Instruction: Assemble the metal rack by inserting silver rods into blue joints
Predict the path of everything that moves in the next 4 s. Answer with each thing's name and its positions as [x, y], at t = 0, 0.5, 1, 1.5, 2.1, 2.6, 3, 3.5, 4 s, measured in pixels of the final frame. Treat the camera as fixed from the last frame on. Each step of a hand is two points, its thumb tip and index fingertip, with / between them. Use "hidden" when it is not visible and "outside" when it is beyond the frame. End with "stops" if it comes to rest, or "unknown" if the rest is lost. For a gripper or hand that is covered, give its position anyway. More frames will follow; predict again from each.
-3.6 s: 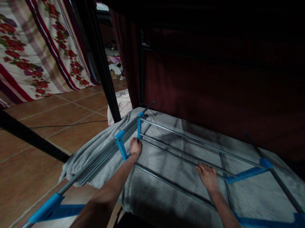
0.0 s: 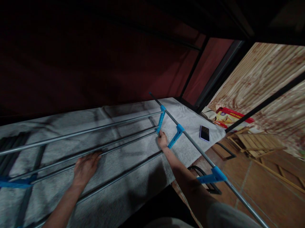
metal rack with silver rods and blue joints: [117, 146] [117, 147] [115, 152] [114, 153] [114, 152] [116, 152] [118, 151] [120, 151] [121, 150]
left hand: [99, 157]/[101, 153] [100, 157]/[102, 153] [99, 160]/[103, 156] [95, 164]/[100, 160] [26, 196]/[30, 190] [29, 192]/[32, 188] [33, 190]/[37, 185] [39, 189]/[41, 184] [43, 185]/[43, 181]

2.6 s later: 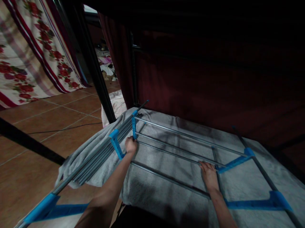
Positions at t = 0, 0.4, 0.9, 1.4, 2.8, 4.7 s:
left hand: [135, 141]/[135, 140] [136, 141]/[137, 140] [137, 142]/[138, 141] [139, 142]/[139, 140] [139, 142]/[139, 141] [167, 152]/[170, 150]
right hand: [202, 167]/[198, 163] [204, 168]/[201, 164] [205, 169]/[202, 165] [206, 170]/[203, 166] [206, 172]/[203, 168] unknown

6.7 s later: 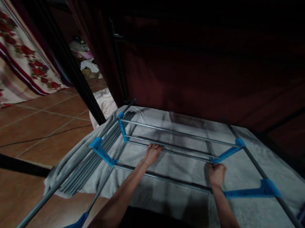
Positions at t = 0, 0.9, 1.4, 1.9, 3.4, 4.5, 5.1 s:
left hand: [161, 153]/[164, 148] [153, 150]/[156, 149] [126, 145]/[128, 142] [126, 143]/[128, 142] [129, 143]/[130, 143] [131, 144]/[126, 141] [153, 148]/[155, 146]
right hand: [211, 164]/[213, 164] [207, 163]/[209, 160] [207, 163]/[209, 160] [208, 163]/[210, 161] [210, 164]/[213, 162] [215, 168]/[213, 162] [216, 170]/[216, 163]

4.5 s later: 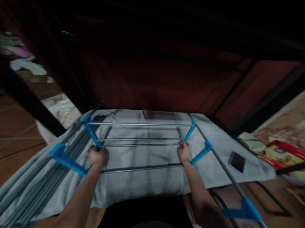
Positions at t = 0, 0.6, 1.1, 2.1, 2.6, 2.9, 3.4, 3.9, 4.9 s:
left hand: [104, 149]/[98, 147] [129, 147]/[131, 145] stops

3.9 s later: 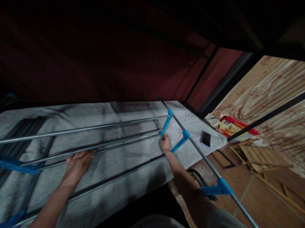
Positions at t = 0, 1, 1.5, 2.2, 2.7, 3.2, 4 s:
metal rack with silver rods and blue joints: [120, 146] [117, 148] [116, 151] stops
left hand: [91, 156]/[95, 152] [92, 158]/[96, 154] [94, 158]/[97, 155] [93, 159]/[96, 156] [41, 185]/[43, 178] [36, 179]/[37, 177] [36, 174]/[41, 176]

